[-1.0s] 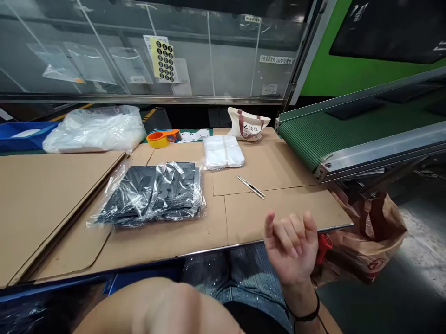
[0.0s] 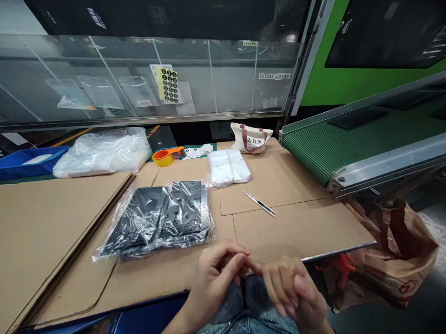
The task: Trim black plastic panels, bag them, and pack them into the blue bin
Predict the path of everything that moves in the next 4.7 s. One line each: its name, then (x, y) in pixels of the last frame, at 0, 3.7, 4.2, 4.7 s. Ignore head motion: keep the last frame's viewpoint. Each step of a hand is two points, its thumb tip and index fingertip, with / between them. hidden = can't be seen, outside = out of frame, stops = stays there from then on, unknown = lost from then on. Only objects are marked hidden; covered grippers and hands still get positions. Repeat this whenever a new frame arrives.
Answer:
black plastic panel: (357, 117) (339, 114) (324, 114) (254, 197)
right hand: (295, 279)/(301, 303) (346, 119)/(346, 122) (341, 113)/(340, 114) (281, 206)/(286, 207)

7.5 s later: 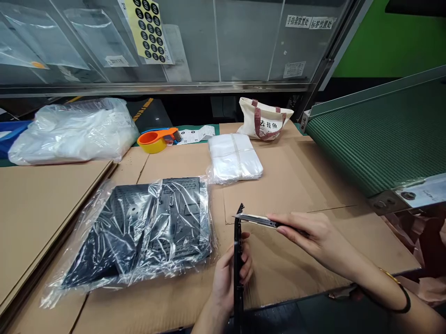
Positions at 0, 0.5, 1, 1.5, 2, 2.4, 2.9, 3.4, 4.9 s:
black plastic panel: (238, 264) (238, 264) (261, 258) (256, 211) (267, 199) (269, 201) (270, 202) (268, 203) (267, 210)
silver utility knife: (265, 221) (264, 240) (281, 217) (288, 223) (298, 231) stops
left hand: (238, 243)/(247, 236) (237, 244)/(244, 241) (235, 238)/(233, 227) (253, 234)/(254, 219) (241, 223)/(223, 196) (235, 226)/(220, 202) (223, 219)/(225, 201) (227, 215)/(225, 203) unknown
right hand: (280, 228)/(263, 219) (278, 242)/(262, 233) (283, 221)/(279, 214) (293, 195)/(279, 196) (301, 189)/(290, 188) (303, 190)/(291, 191) (314, 189)/(288, 190) (310, 192)/(285, 191) (296, 198)/(304, 182)

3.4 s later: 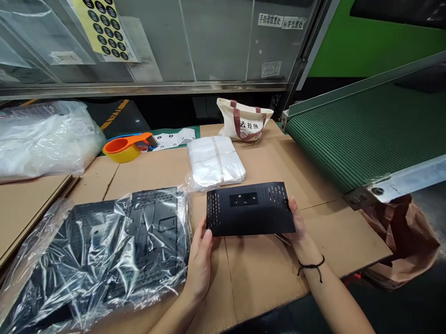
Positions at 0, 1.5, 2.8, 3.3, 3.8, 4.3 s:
black plastic panel: (249, 210) (250, 217) (249, 214) (272, 178) (277, 176) (267, 181)
right hand: (290, 195)/(267, 196) (278, 202)/(284, 185) (270, 204)/(277, 185) (283, 199)/(285, 199) (285, 200)/(286, 204) (280, 204)/(276, 201)

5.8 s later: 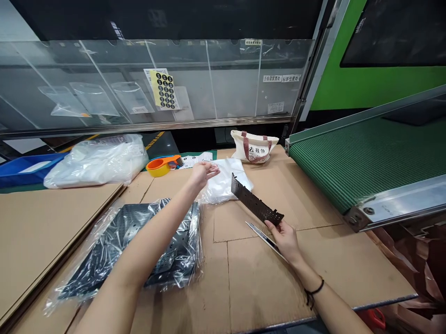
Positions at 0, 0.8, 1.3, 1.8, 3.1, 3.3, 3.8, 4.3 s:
black plastic panel: (256, 201) (261, 234) (252, 236) (254, 231) (225, 234) (189, 278) (171, 232) (179, 234)
clear plastic bag: (222, 181) (225, 182) (224, 185) (225, 185) (220, 228) (189, 281) (174, 234) (180, 236)
left hand: (215, 167)/(211, 167) (232, 197)/(225, 203) (238, 209)/(234, 212) (225, 194)/(224, 196) (182, 289)/(183, 246) (164, 272)/(177, 248) (160, 225)/(158, 208) (171, 232)/(164, 213)
right hand: (266, 222)/(266, 220) (279, 256)/(277, 251) (257, 267)/(260, 262) (257, 267)/(261, 268) (226, 290)/(227, 275) outside/(204, 316) (214, 320)/(210, 302) (192, 249)/(192, 243)

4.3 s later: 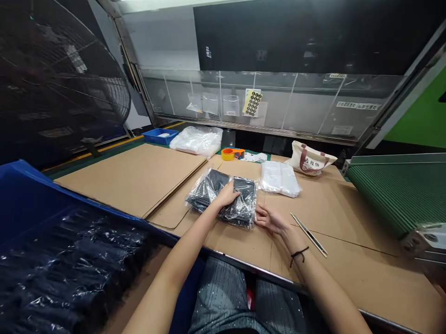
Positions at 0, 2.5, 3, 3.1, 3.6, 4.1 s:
stack of bagged black panels: (239, 206) hidden hidden hidden outside outside

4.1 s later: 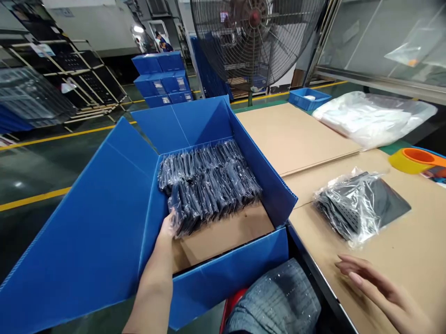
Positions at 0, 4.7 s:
stack of bagged black panels: (361, 205) (190, 212)
left hand: (176, 205)/(181, 206) (165, 211)/(180, 214)
right hand: (349, 276)/(336, 262) (269, 277)/(258, 231)

